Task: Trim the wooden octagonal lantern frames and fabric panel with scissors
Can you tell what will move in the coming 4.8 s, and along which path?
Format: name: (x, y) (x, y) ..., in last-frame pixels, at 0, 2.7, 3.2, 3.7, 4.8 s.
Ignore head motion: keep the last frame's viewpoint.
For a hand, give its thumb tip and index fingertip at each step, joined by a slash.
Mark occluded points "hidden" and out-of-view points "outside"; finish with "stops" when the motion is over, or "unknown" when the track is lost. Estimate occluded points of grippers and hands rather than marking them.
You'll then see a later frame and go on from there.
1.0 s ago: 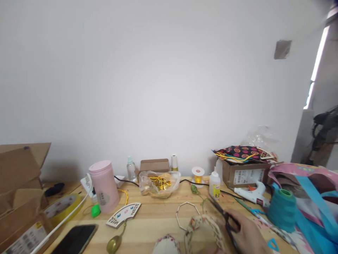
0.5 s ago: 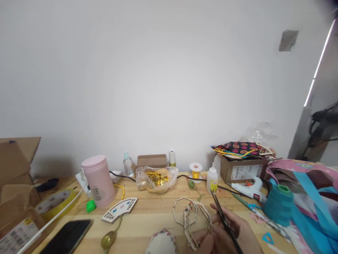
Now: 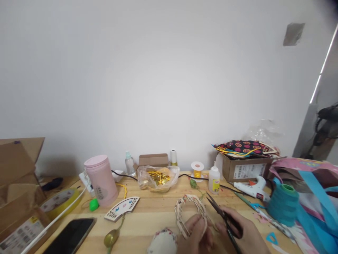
black-handled scissors: (226, 219) (213, 230) (214, 231) (213, 230) (237, 220)
octagonal wooden lattice lantern frame: (191, 216) (179, 217) (180, 216) (181, 217) (210, 228)
left hand: (205, 217)/(212, 228) (189, 206)/(201, 223) (193, 209)/(200, 216) (192, 211)/(197, 214) unknown
right hand: (218, 225)/(214, 211) (213, 239)/(212, 238) (211, 234)/(211, 237) (213, 230)/(215, 236) (223, 216)/(223, 209)

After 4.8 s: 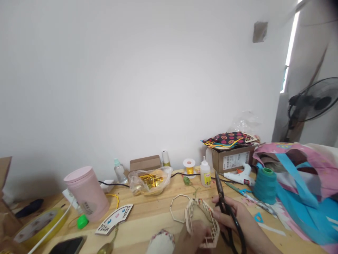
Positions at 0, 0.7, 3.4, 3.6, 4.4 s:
black-handled scissors: (226, 210) (223, 211) (232, 198) (228, 202) (216, 216)
octagonal wooden lattice lantern frame: (202, 222) (198, 217) hidden (187, 213) (181, 212)
right hand: (212, 208)/(213, 201) (209, 206)/(212, 201) (243, 185)/(218, 200) unknown

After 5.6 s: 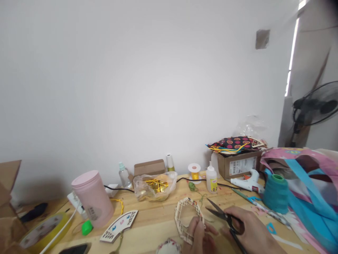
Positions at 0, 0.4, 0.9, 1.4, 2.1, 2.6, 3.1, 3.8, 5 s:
black-handled scissors: (229, 219) (225, 225) (225, 225) (227, 225) (227, 226) (231, 225) (227, 228) (234, 219) (236, 208)
octagonal wooden lattice lantern frame: (190, 220) (189, 221) (190, 220) (188, 220) (189, 220) (191, 221) (190, 221) (193, 221) (203, 236)
left hand: (203, 219)/(209, 229) (202, 220)/(209, 227) (203, 221)/(210, 228) (202, 219)/(208, 227) (203, 221)/(208, 227) (206, 223)/(213, 230) (204, 221)/(210, 226) (207, 225)/(217, 235) (215, 231)/(224, 241)
right hand: (225, 223)/(220, 215) (225, 231)/(221, 225) (229, 233)/(221, 228) (231, 230)/(221, 223) (232, 230)/(221, 224) (233, 228)/(221, 220) (234, 234)/(224, 234) (234, 217)/(225, 208) (238, 214)/(229, 208)

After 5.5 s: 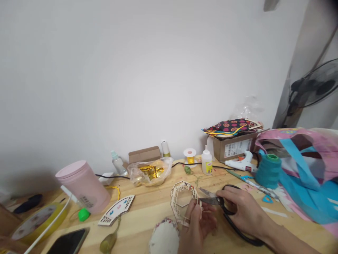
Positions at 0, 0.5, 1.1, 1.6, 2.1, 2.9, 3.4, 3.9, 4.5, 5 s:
black-handled scissors: (221, 202) (220, 202) (220, 202) (229, 187) (222, 202) (222, 204) (220, 205) (221, 203) (226, 195) (224, 198)
octagonal wooden lattice lantern frame: (186, 204) (184, 203) (184, 202) (193, 211) (185, 202) (185, 202) (184, 202) (186, 203) (196, 208) (202, 209)
left hand: (200, 201)/(207, 205) (198, 199)/(204, 204) (198, 198)/(204, 204) (205, 206)/(212, 213) (199, 200)/(204, 206) (199, 200)/(203, 205) (200, 202)/(207, 205) (199, 201)/(205, 206) (209, 214)/(217, 221) (219, 214)/(225, 226)
right hand: (228, 207)/(216, 200) (228, 207)/(216, 204) (227, 206)/(215, 203) (232, 192)/(220, 188) (230, 205)/(217, 201) (229, 209)/(217, 205) (228, 204)/(219, 206) (230, 209)/(217, 205) (219, 197)/(212, 189) (214, 200)/(206, 188)

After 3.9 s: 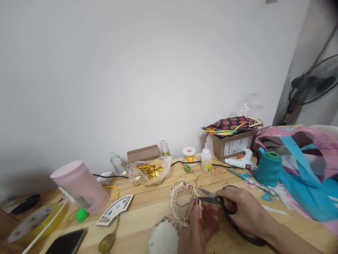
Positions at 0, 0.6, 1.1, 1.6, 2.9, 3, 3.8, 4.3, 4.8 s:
black-handled scissors: (221, 202) (226, 194) (224, 197) (219, 200) (218, 194) (219, 193) (230, 198) (230, 202) (230, 198)
octagonal wooden lattice lantern frame: (185, 202) (195, 208) (202, 209) (185, 201) (188, 206) (190, 207) (202, 210) (200, 203) (200, 198)
left hand: (199, 201)/(205, 205) (208, 213)/(217, 221) (219, 214)/(225, 226) (202, 202)/(203, 214) (206, 206)/(211, 221) unknown
right hand: (230, 208)/(216, 204) (218, 196)/(211, 188) (213, 199)/(206, 187) (219, 210)/(217, 203) (218, 199)/(216, 197) (217, 195)/(217, 192) (215, 202)/(209, 188) (217, 205)/(211, 191) (215, 204)/(214, 189)

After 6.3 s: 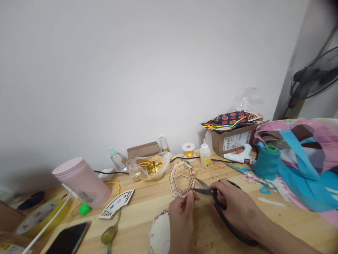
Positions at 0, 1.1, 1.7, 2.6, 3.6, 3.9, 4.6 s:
black-handled scissors: (215, 194) (219, 195) (218, 194) (224, 208) (235, 188) (237, 184) (219, 208)
octagonal wooden lattice lantern frame: (182, 180) (181, 179) (182, 181) (214, 210) (208, 184) (209, 178) (212, 211)
left hand: (192, 190)/(198, 200) (190, 189)/(196, 200) (192, 190)/(198, 200) (201, 197)/(208, 208) (206, 197)/(212, 209) (221, 223)/(229, 237) (203, 202)/(210, 215)
right hand: (220, 204)/(212, 195) (225, 198)/(213, 192) (220, 194)/(217, 194) (227, 210)/(214, 206) (219, 189)/(220, 185) (220, 184)/(222, 180) (224, 212)/(212, 209)

